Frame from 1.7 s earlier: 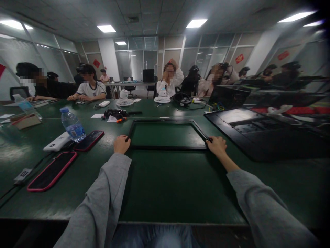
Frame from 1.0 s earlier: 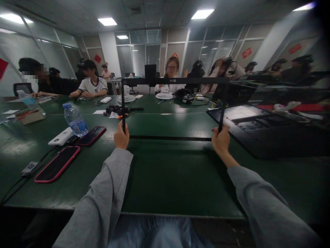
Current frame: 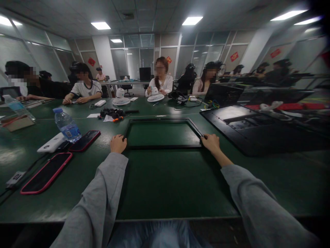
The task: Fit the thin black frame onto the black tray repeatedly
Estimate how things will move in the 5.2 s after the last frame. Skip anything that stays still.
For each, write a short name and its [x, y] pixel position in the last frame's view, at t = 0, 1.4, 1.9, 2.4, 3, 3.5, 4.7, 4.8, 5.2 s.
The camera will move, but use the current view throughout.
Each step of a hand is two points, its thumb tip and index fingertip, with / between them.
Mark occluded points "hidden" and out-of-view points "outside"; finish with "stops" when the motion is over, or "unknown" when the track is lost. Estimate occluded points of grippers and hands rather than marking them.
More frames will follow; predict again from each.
thin black rectangular frame: [162, 133] [167, 116] [159, 101] [154, 95] [168, 111] [166, 126] [163, 131] stops
black plastic tray: [255, 128] [255, 128] [232, 128] [194, 128] [162, 130] stops
left hand: [126, 139]/[126, 137] [137, 137]/[135, 136] [133, 132]/[131, 132] [130, 130]/[127, 129] [136, 134]/[133, 131] [139, 144]/[136, 141] [124, 136]/[123, 135] stops

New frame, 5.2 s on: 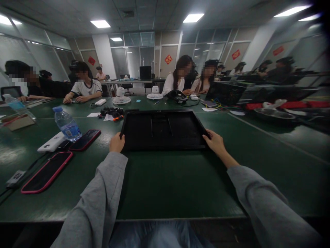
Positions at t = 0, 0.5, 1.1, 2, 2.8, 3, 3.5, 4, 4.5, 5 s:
left hand: [124, 135]/[123, 134] [124, 133]/[122, 132] [123, 133]/[122, 132] [123, 133]/[121, 131] [124, 133]/[121, 132] [123, 133]/[121, 132] [129, 130]/[123, 123] [154, 140]/[151, 129] [153, 141]/[151, 133] [125, 131]/[119, 124]

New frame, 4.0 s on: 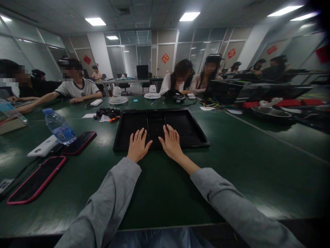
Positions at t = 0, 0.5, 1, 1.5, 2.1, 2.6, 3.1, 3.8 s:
left hand: [151, 142]/[148, 131] [151, 142]/[148, 134] [121, 133]/[115, 126] [120, 135]/[117, 128] stops
right hand: [161, 138]/[164, 124] [158, 140]/[158, 130] [190, 126]/[198, 115] [189, 129]/[196, 123] [196, 132]/[198, 124] [197, 133]/[199, 125] [166, 113]/[171, 106] [142, 117]/[146, 109]

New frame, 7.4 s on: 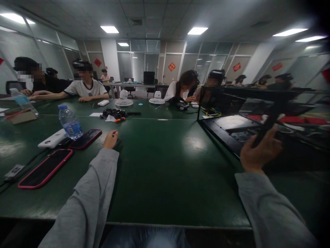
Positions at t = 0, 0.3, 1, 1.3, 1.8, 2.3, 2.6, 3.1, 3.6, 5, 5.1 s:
thin black rectangular frame: [235, 118] [205, 124] [158, 132] [165, 118] [162, 118] [160, 134] [159, 136] [165, 116] [167, 117] [170, 119] [170, 119]
left hand: [117, 133]/[118, 131] [119, 131]/[118, 129] [120, 134]/[121, 134] [118, 129]/[118, 129] [121, 131]/[119, 127] [123, 137]/[122, 136] [123, 138]/[122, 137] [121, 130]/[117, 123] [123, 130]/[118, 122] [126, 131]/[119, 124] [126, 131]/[120, 124]

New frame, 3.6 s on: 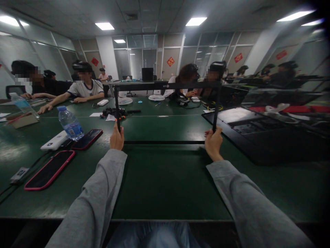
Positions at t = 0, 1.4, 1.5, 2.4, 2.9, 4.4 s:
thin black rectangular frame: [166, 113] [170, 115] [170, 115] [164, 124] [163, 132] [163, 132]
left hand: [123, 128]/[117, 121] [125, 129]/[119, 123] [126, 129]/[119, 123] [126, 132]/[125, 131] [127, 136]/[125, 134] [142, 144]/[139, 144]
right hand: [211, 130]/[212, 127] [210, 130]/[214, 127] [210, 131]/[213, 127] [206, 133]/[208, 128] [203, 137]/[204, 134] [205, 137]/[203, 134]

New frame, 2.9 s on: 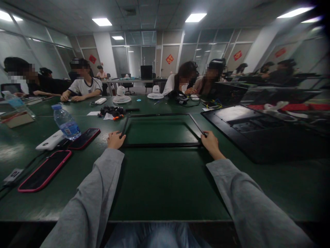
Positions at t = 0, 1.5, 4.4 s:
left hand: [125, 135]/[123, 133] [141, 143]/[137, 143] [140, 147]/[137, 143]

